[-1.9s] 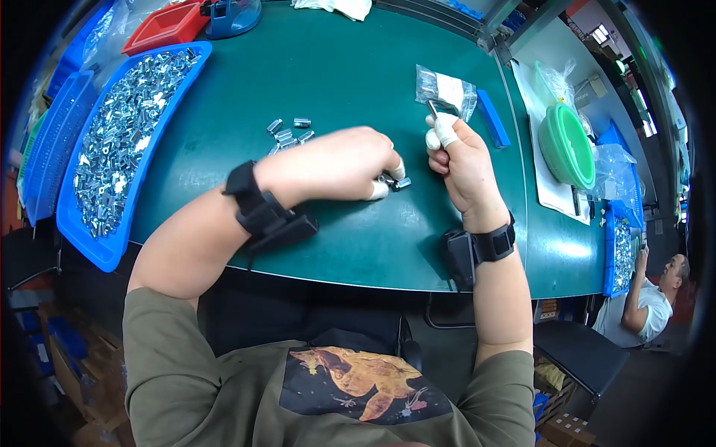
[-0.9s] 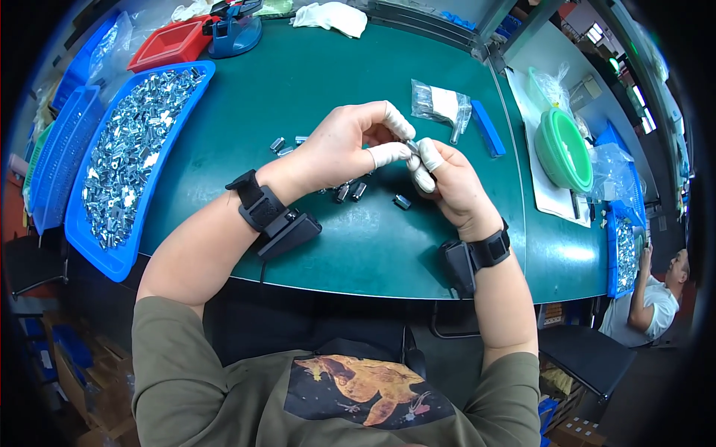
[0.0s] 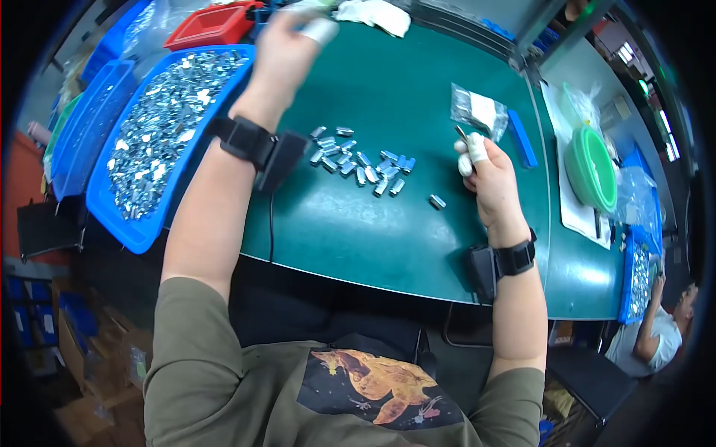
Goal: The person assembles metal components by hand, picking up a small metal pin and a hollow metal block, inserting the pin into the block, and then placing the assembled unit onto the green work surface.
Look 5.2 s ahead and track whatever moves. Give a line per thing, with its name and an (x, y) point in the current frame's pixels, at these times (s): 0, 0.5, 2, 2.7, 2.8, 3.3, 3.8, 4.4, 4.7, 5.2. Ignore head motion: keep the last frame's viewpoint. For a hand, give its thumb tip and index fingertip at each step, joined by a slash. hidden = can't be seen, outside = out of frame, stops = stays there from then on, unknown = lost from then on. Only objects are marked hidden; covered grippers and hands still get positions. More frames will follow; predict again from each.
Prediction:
thin metal pin: (461, 133) (452, 133) (448, 134) (448, 136) (445, 139) (445, 145) (446, 137) (439, 137) (446, 143) (452, 159)
hollow metal block: (437, 202) (424, 120) hidden hidden hidden hidden hidden hidden hidden hidden
hollow metal block: (408, 165) (408, 165) hidden (445, 128) (442, 133) (439, 114) hidden hidden hidden hidden
hollow metal block: hidden hidden hidden hidden hidden hidden hidden (430, 123) (438, 138) (446, 155)
left hand: (330, 37)/(326, 24) (424, 128)/(423, 122) (410, 165)/(403, 156) (434, 135)/(436, 127) (436, 143)/(441, 133) (424, 113)/(427, 101) (290, 34)/(279, 26) (429, 110)/(431, 117) (439, 131)/(435, 128) (446, 162)/(443, 153)
right hand: (472, 137)/(457, 147) (462, 141)/(450, 140) (460, 139)/(448, 143) (459, 140)/(446, 143) (458, 141)/(445, 151) (458, 142)/(446, 162) (455, 144)/(444, 152) (451, 147)/(440, 146) (454, 146)/(443, 146) (458, 153)/(446, 175)

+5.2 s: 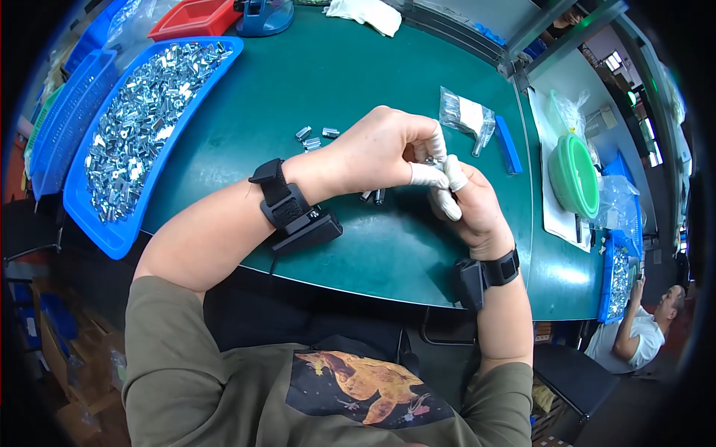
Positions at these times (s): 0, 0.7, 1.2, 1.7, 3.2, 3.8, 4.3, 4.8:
thin metal pin: (442, 164) (431, 144) (424, 161) hidden hidden (434, 146) (427, 145) (444, 139)
hollow metal block: hidden (411, 133) (408, 154) (423, 140) hidden hidden hidden hidden
hollow metal block: hidden hidden hidden hidden hidden (366, 153) (384, 147) (443, 126)
left hand: (436, 168)/(433, 158) (410, 137)/(412, 131) (412, 160)/(415, 151) (435, 149)/(442, 137) (425, 159)/(428, 145) (412, 124)/(411, 113) (377, 147)/(379, 139) (430, 127)/(437, 121)
right hand: (449, 159)/(435, 180) (444, 152)/(433, 153) (437, 161)/(428, 174) (453, 147)/(437, 162) (441, 154)/(429, 166) (446, 150)/(431, 168) (438, 153)/(424, 160) (453, 150)/(433, 152)

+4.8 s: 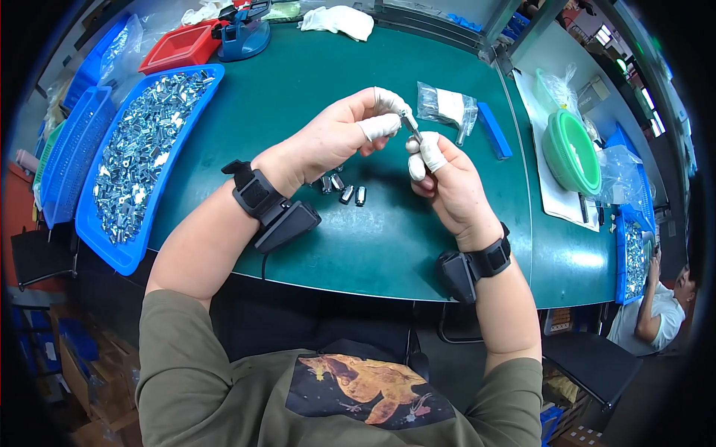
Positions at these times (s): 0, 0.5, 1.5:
thin metal pin: (416, 133) (417, 149) (419, 131)
hollow metal block: (408, 120) (410, 143) hidden
left hand: (399, 123)/(407, 116) (408, 147)/(414, 136) (305, 143)/(303, 126)
right hand: (427, 142)/(408, 147) (426, 147)/(412, 163) (429, 133)/(416, 146)

